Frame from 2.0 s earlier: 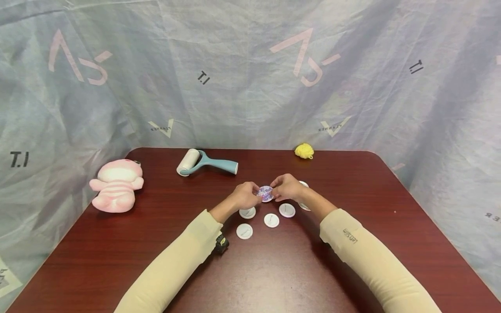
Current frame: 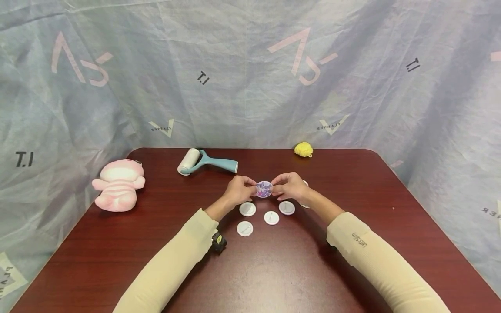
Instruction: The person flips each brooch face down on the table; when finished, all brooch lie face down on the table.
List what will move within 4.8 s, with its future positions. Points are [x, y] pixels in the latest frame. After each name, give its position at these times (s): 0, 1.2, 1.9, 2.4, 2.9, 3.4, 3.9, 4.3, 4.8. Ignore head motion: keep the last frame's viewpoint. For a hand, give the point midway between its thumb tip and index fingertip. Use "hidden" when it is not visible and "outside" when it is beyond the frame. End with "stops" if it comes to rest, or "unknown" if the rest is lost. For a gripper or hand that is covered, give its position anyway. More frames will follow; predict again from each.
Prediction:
left hand: [260, 188] [259, 192] [257, 191] [257, 193] [259, 194] [260, 195] [261, 196] [258, 195] [240, 187]

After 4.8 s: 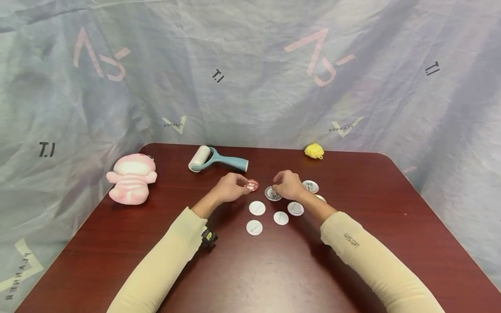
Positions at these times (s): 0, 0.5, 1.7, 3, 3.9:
right hand: [277, 184] [266, 182] [258, 184] stops

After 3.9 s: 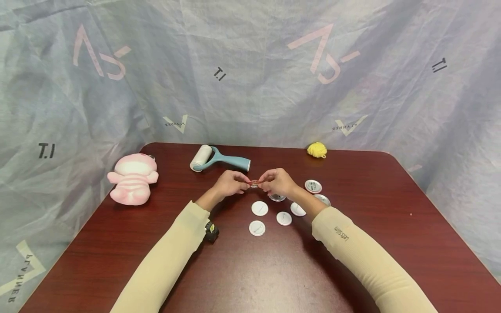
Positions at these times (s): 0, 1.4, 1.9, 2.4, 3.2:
left hand: [252, 185] [251, 185] [251, 187] [252, 179] [270, 184]
right hand: [262, 185] [261, 184] [261, 187] [265, 182] [285, 180]

